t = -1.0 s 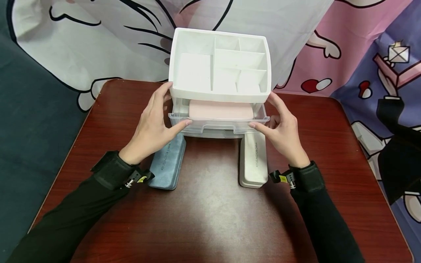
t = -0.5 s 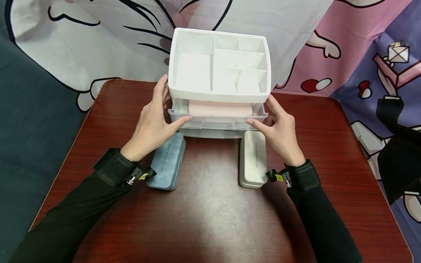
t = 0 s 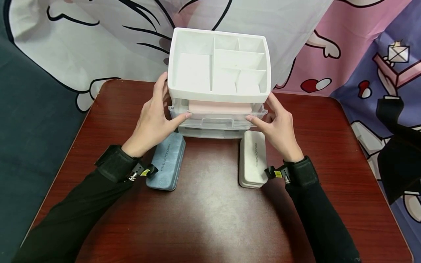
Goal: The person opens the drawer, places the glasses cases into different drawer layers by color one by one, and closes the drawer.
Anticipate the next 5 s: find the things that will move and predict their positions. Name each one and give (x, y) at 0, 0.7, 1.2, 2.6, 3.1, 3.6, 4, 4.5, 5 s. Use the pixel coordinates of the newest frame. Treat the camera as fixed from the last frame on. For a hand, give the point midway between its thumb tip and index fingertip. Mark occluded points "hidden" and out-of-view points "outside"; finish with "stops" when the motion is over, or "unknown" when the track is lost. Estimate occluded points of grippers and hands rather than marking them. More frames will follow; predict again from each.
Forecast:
left hand: (175, 95) (175, 89) (176, 87) (169, 94) (177, 103) (195, 114) (207, 123) stops
right hand: (248, 103) (246, 101) (248, 99) (256, 94) (258, 90) (246, 92) (234, 97) (232, 96) (244, 92)

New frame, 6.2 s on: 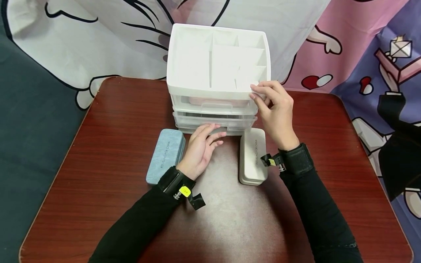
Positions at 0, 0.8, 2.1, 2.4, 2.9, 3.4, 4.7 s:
clear plastic drawer: (214, 121) (214, 124) (214, 131) (214, 132) (214, 134) (214, 134) (213, 139)
left hand: (209, 125) (209, 131) (209, 143) (209, 145) (207, 148) (204, 149) (204, 160)

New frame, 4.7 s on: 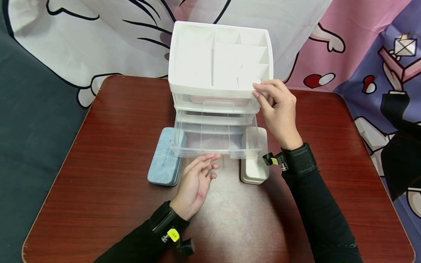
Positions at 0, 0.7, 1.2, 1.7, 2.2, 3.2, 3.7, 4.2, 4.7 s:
left hand: (205, 159) (206, 161) (205, 162) (206, 165) (203, 166) (207, 170) (204, 171) (190, 154) (162, 144)

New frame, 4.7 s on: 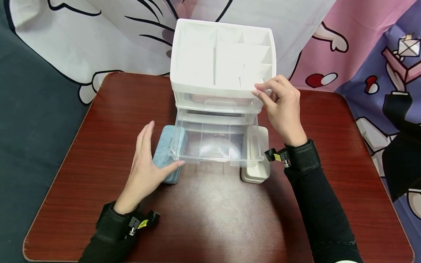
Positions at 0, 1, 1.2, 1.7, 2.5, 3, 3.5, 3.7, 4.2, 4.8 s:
blue glasses case: (167, 152) (169, 150) (166, 149) (158, 145) (153, 126) (184, 128) (206, 132) (211, 134) (214, 135) (218, 133)
left hand: (164, 142) (165, 149) (162, 148) (152, 142) (148, 124) (174, 133) (196, 136) (202, 137) (208, 138) (216, 136)

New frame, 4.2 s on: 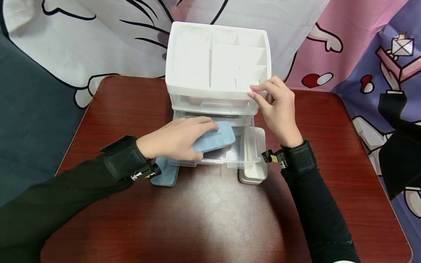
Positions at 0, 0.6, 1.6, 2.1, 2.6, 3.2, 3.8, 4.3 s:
blue glasses case: (209, 137) (214, 135) (218, 135) (218, 135) (219, 134) (217, 128) (217, 126) (216, 124)
left hand: (204, 140) (212, 138) (214, 139) (214, 143) (216, 151) (208, 147) (202, 144) (214, 141)

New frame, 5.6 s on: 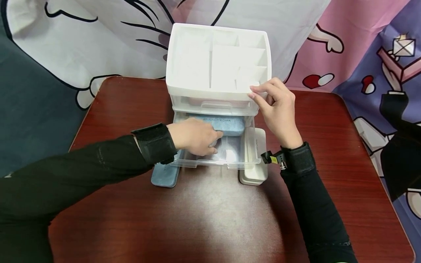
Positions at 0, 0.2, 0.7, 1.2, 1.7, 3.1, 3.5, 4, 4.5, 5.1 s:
left hand: (214, 145) (215, 144) (213, 144) (210, 146) (204, 147) (189, 140) (183, 134) (176, 141) unknown

